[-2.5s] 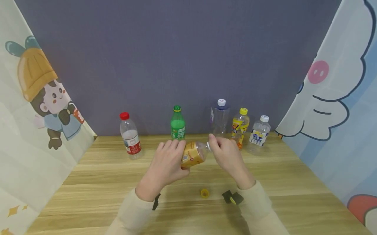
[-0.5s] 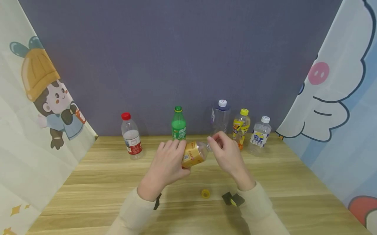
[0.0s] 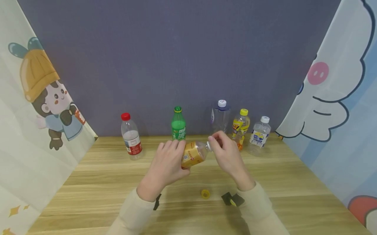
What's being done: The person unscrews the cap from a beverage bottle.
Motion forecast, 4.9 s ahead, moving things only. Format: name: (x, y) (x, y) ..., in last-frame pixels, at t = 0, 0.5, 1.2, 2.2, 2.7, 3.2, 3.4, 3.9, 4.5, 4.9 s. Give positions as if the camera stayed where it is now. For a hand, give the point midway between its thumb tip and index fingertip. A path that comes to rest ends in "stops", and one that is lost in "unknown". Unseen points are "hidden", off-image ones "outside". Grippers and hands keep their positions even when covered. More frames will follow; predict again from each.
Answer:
orange-labeled tea bottle: (188, 155) (188, 155) (187, 155) (187, 156) (187, 156) (186, 156) (185, 155) (170, 149) (160, 152) (156, 148)
white bottle cap: (211, 145) (211, 145) (210, 145) (210, 145) (213, 142) (215, 142) (217, 144) (212, 151) (212, 164) (216, 172)
left hand: (188, 159) (188, 158) (187, 158) (187, 158) (187, 158) (185, 161) (183, 160) (170, 154) (163, 153) (160, 148)
right hand: (212, 140) (212, 141) (210, 139) (211, 145) (213, 145) (216, 146) (218, 148) (213, 154) (214, 167) (218, 177)

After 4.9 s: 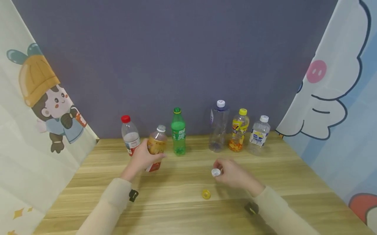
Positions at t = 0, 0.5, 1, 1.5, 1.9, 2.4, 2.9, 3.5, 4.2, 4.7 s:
orange-labeled tea bottle: (156, 149) (155, 142) (154, 137) (155, 139) (157, 139) (156, 139) (155, 134) stops
white bottle cap: (216, 172) (218, 180) (220, 187) (218, 191) (217, 192) stops
left hand: (160, 149) (158, 141) (156, 138) (159, 141) (160, 141) (160, 141) (161, 151) (136, 152) (129, 141) (129, 140)
right hand: (218, 177) (220, 184) (223, 191) (221, 197) (219, 198) (218, 200) (218, 200) (218, 196) (204, 174) (195, 161)

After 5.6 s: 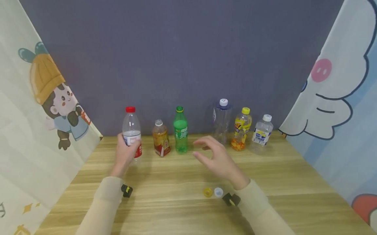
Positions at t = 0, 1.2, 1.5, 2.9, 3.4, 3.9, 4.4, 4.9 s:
clear water bottle with red cap: (132, 135) (162, 138) (170, 141) (182, 152) (185, 155) stops
left hand: (134, 137) (163, 140) (169, 143) (183, 151) (187, 153) (186, 155) (185, 157) (187, 160)
right hand: (195, 150) (201, 145) (204, 143) (216, 148) (220, 149) stops

